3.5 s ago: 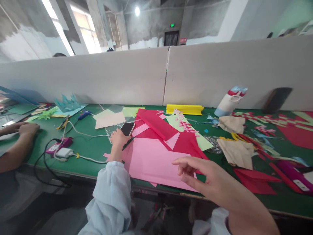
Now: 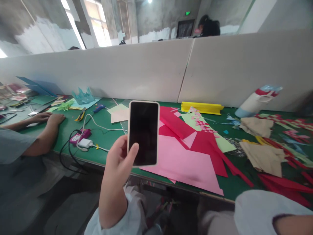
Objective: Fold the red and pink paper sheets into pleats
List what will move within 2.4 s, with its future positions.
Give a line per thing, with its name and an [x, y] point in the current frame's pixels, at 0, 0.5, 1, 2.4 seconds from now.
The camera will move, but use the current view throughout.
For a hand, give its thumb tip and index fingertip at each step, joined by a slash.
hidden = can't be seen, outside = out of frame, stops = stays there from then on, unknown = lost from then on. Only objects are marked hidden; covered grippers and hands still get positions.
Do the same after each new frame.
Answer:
smartphone in a white case: [143, 133] [137, 132] [138, 135] [140, 149]
large pink paper sheet with a folded edge: [180, 163] [180, 163] [180, 163] [172, 165]
left hand: [139, 144]/[138, 141] [135, 133]/[133, 134] [140, 140]/[131, 137] [148, 162]/[138, 156]

